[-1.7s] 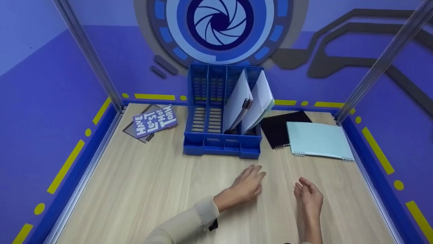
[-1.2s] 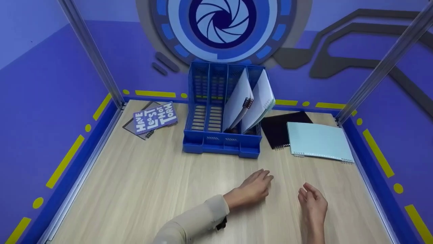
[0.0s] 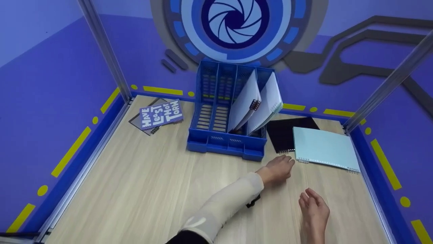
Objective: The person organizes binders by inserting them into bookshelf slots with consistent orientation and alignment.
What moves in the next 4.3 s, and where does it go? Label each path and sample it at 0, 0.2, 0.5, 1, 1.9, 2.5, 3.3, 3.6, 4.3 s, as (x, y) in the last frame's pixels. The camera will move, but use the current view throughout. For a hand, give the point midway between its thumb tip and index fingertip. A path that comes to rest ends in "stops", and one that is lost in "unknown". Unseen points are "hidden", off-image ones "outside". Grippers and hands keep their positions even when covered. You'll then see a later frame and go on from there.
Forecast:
light blue spiral notebook: (325, 148) (325, 148) (325, 148) (324, 148) (318, 162) (319, 167) (318, 172) (318, 171) (322, 172)
left hand: (293, 169) (297, 170) (302, 168) (301, 171) (295, 171) (294, 177) (291, 183) (290, 184) (277, 176)
right hand: (314, 195) (313, 193) (313, 189) (312, 188) (312, 186) (315, 183) (320, 187) (320, 188) (323, 184)

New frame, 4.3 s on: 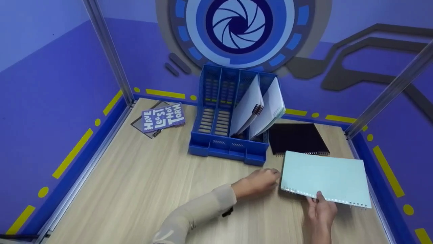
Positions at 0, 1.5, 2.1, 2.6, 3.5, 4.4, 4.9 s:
light blue spiral notebook: (324, 178) (287, 154) (266, 132) (255, 123) (241, 114) (241, 117) (242, 112)
left hand: (279, 181) (194, 138) (194, 143) stops
right hand: (326, 190) (287, 171) (264, 151) (252, 146) (241, 134) (239, 133) (245, 134)

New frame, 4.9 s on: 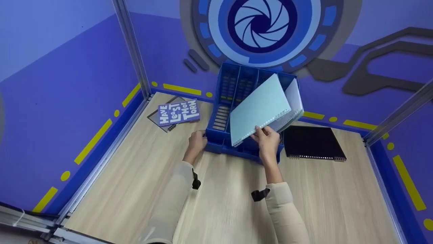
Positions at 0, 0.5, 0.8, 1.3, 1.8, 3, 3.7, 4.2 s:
light blue spiral notebook: (259, 112) (260, 107) (260, 102) (254, 103) (246, 106) (246, 106) (246, 102) (245, 102)
right hand: (261, 134) (259, 132) (255, 126) (251, 128) (243, 129) (245, 125) (245, 118) (245, 118)

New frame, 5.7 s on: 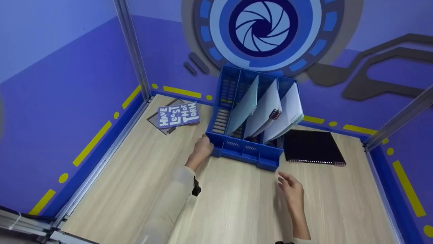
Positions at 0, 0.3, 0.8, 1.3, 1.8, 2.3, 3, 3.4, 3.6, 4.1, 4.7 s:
black spiral notebook: (313, 147) (313, 147) (313, 147) (313, 147) (313, 147) (313, 147) (313, 147) (312, 148) (312, 156) (313, 164) (313, 168)
left hand: (211, 142) (221, 148) (256, 172) (284, 196) (300, 197) (297, 179) (297, 169) (299, 171) (299, 175) (298, 179) (293, 186)
right hand: (283, 178) (296, 187) (302, 194) (302, 197) (304, 200) (310, 202) (311, 204) (309, 203) (308, 201) (307, 199) (310, 182)

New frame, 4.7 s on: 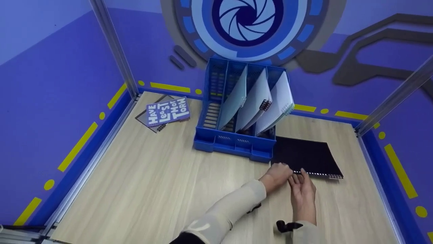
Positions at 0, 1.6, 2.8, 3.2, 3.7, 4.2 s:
black spiral notebook: (306, 157) hidden (316, 159) (306, 156) (296, 154) (279, 141)
left hand: (287, 176) (226, 152) (198, 135) stops

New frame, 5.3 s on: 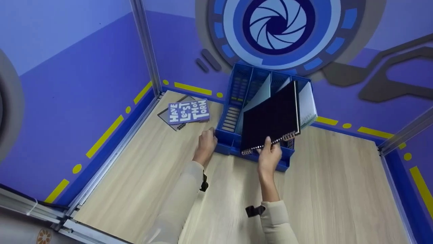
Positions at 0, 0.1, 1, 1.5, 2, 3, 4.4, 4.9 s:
black spiral notebook: (271, 121) (270, 117) (265, 106) (263, 104) (268, 105) (264, 101) (265, 91) (261, 98)
right hand: (270, 139) (269, 136) (266, 125) (261, 125) (263, 125) (261, 126) (263, 112) (257, 117)

